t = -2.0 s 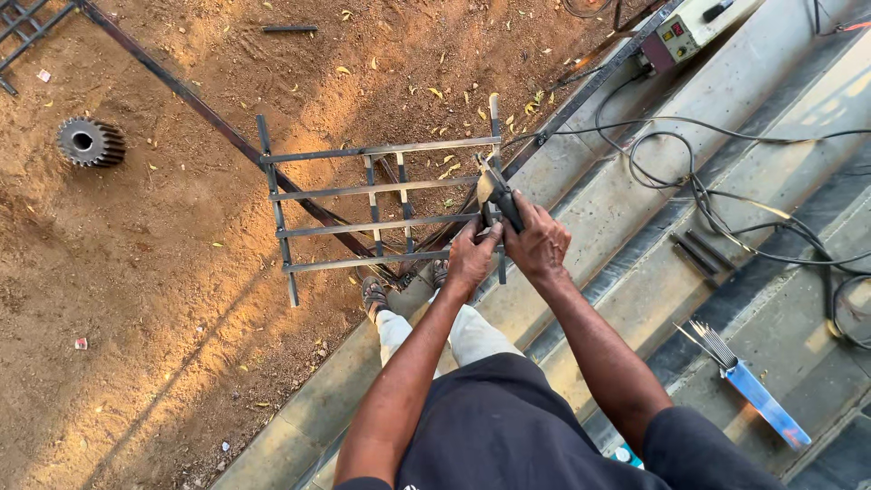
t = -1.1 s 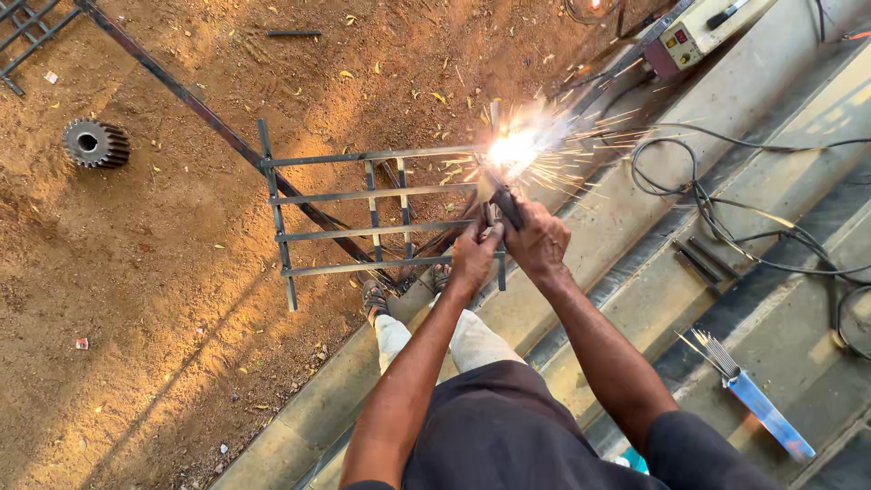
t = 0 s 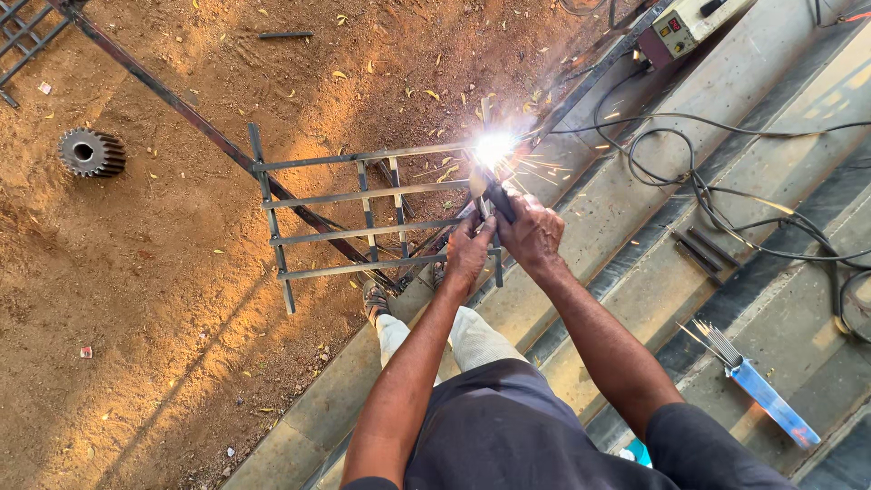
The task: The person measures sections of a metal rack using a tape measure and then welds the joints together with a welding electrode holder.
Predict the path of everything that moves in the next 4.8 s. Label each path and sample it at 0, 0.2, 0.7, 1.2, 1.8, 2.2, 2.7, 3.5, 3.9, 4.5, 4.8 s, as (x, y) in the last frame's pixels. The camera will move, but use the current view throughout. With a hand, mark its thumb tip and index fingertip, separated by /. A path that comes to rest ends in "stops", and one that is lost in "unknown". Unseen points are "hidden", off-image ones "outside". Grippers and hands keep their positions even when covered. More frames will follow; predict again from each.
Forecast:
black welding electrode holder: (498, 200) (495, 216) (504, 238) (501, 231) (501, 229) (502, 229) (501, 229) (510, 266) (510, 261) stops
left hand: (493, 219)/(486, 207) (491, 237)/(489, 236) (506, 256)/(505, 256) (507, 251)/(505, 246) (506, 248)/(505, 247) (505, 247)/(501, 243) (505, 246)/(504, 245) (517, 291)/(517, 283) (517, 281)/(516, 273) stops
right hand: (497, 211)/(507, 192) (500, 235)/(508, 207) (511, 257)/(521, 232) (509, 252)/(518, 228) (511, 249)/(517, 227) (509, 249)/(518, 228) (507, 247)/(516, 225) (523, 287)/(527, 264) (521, 278)/(524, 253) stops

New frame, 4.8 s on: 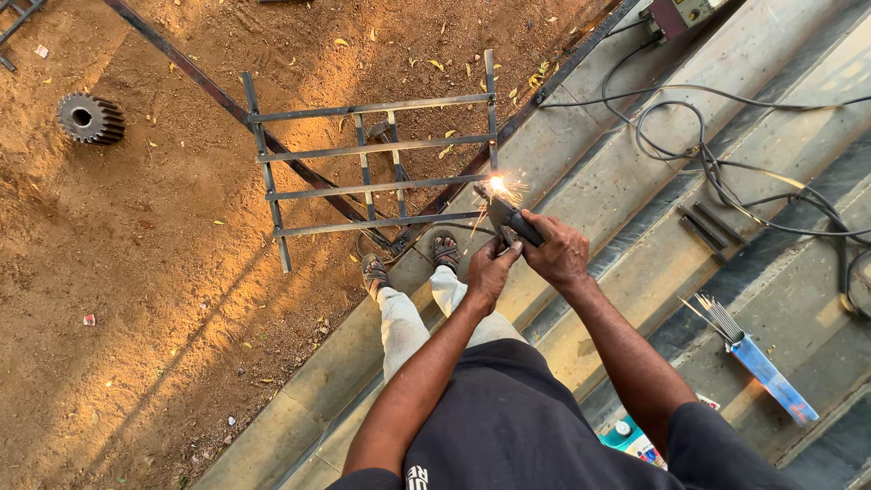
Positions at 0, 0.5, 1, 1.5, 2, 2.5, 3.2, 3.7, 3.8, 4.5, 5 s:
black welding electrode holder: (512, 220) (513, 217) (512, 266) (511, 260) (517, 255) (517, 256) (516, 254) (537, 249) (534, 258) (482, 255) (482, 240)
left hand: (518, 245)/(517, 241) (519, 243)/(518, 244) (512, 288)/(509, 282) (513, 282)/(511, 277) (521, 280)/(521, 278) (521, 280)/(520, 277) (520, 278)/(520, 272) (522, 290)/(518, 284) (521, 293)/(515, 286) (461, 251)/(458, 250) (459, 232)/(458, 224)
right hand: (523, 240)/(526, 213) (522, 236)/(526, 211) (515, 286)/(528, 263) (515, 279)/(527, 257) (523, 272)/(534, 251) (523, 273)/(531, 249) (521, 273)/(530, 248) (536, 277)/(545, 260) (525, 281)/(531, 269) (472, 259)/(467, 243) (476, 237)/(468, 229)

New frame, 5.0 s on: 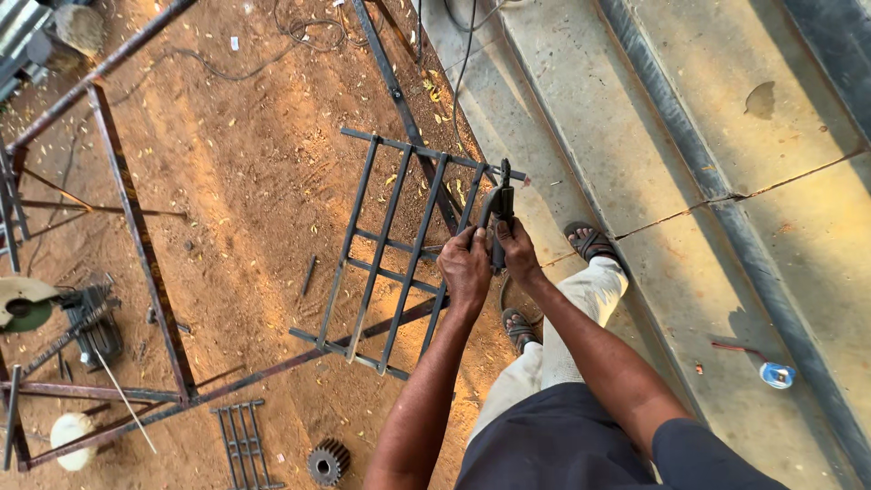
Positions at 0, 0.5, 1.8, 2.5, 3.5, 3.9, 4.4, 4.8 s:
black welding electrode holder: (502, 207) (497, 201) (494, 205) (561, 210) (685, 166) (697, 156) (778, 179) (778, 179)
left hand: (480, 228)/(476, 225) (475, 224)/(475, 222) (470, 225)/(473, 226) (527, 274)/(526, 269) (518, 426)/(507, 429) (532, 385)/(524, 392) (527, 404)/(520, 412) (550, 374)/(541, 378)
right hand: (496, 213)/(489, 218) (493, 210)/(486, 210) (491, 215)/(486, 222) (553, 230)/(559, 222) (684, 168)/(699, 170) (683, 159)/(717, 148) (764, 184)/(785, 192) (600, 233)/(602, 233)

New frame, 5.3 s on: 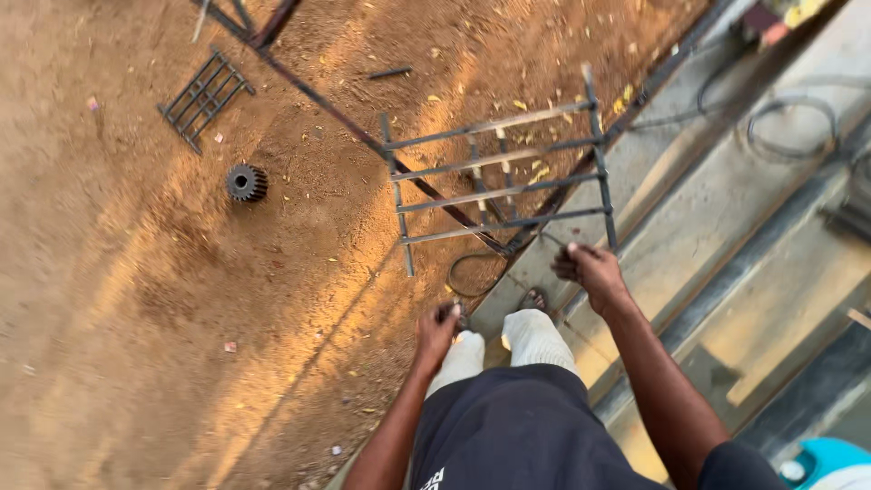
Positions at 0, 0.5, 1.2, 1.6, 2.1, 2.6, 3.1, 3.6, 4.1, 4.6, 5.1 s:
metal rack with short crossbars: (498, 177) (497, 181) (510, 190) (506, 175) (337, 184) (284, 219) (276, 162) (242, 113) stops
left hand: (461, 308)/(456, 305) (448, 206)/(446, 157) (467, 195)/(457, 163) (445, 207)/(428, 170) (256, 227)/(242, 200) (202, 249)/(161, 216) (148, 157)/(123, 132) (98, 105)/(81, 105) (197, 230)/(197, 236) (122, 67)/(129, 75) outside
right hand: (569, 247)/(563, 247) (543, 193)/(532, 139) (545, 201)/(531, 147) (531, 183)/(510, 136) (330, 186)/(304, 159) (230, 184)/(203, 166) (182, 99)/(161, 91) (163, 65)/(141, 55) (263, 126)/(273, 122) (156, 49)/(161, 48) outside

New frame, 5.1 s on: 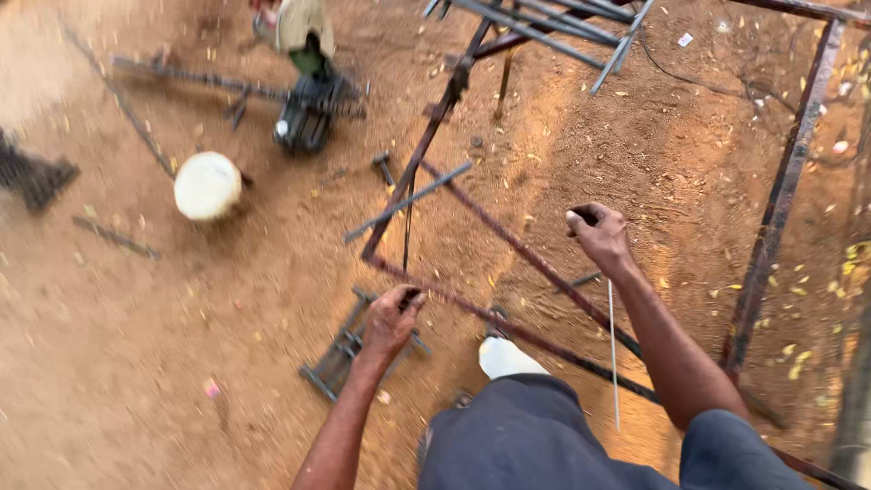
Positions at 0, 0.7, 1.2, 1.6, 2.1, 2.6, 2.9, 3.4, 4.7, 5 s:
metal rack with four parallel bars: (547, 27) (547, 27) (552, 23) (560, 12) (532, 201) (614, 432) outside outside outside outside
left hand: (423, 294)/(416, 286) outside outside/(464, 5) (464, 14)/(468, 6) (435, 159)/(430, 166) (538, 287)/(517, 294) (643, 381)/(600, 378) (821, 445)/(762, 435) outside outside
right hand: (568, 217)/(570, 212) (645, 65)/(649, 74) (633, 45)/(657, 53) (645, 69)/(663, 64) (642, 248)/(659, 255) outside outside outside outside outside

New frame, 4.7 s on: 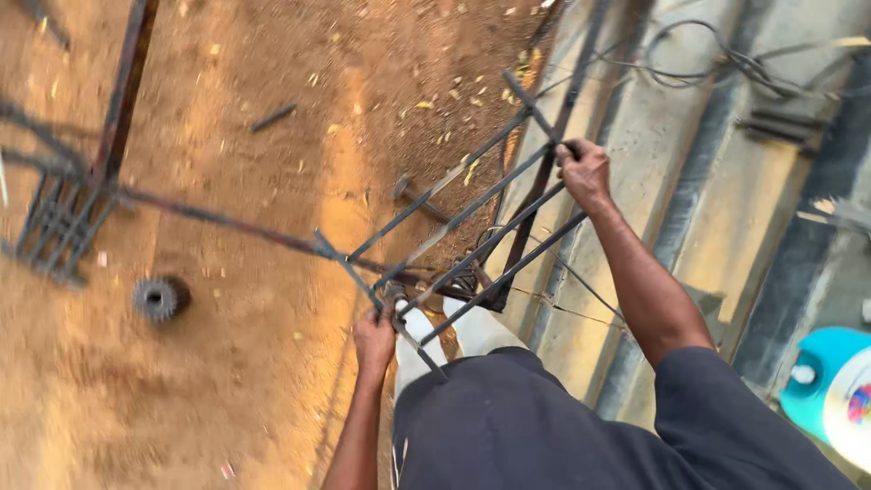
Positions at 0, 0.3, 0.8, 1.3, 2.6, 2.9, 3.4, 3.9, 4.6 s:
metal rack with four parallel bars: (460, 231) (464, 228) (470, 228) (472, 234) (466, 238) (474, 237) (479, 236) (479, 236) hidden
thin welding electrode rod: (23, 120) (23, 120) (23, 120) (23, 120) (23, 120) (23, 120) (23, 120) (23, 120) outside
left hand: (390, 305)/(394, 313) (391, 306)/(390, 310) (388, 301)/(392, 301) (395, 308)/(399, 305) (396, 302)/(398, 299) (399, 298)/(401, 298) (403, 303)/(405, 310) (263, 434)/(268, 432) (236, 393)/(248, 396)
right hand: (559, 147)/(558, 149) (557, 143)/(559, 147) (556, 143)/(563, 161) (557, 145)/(569, 165) (552, 139)/(558, 159) (553, 137)/(560, 156) (549, 210)/(581, 184) (314, 255)/(307, 235) (32, 133)/(49, 132)

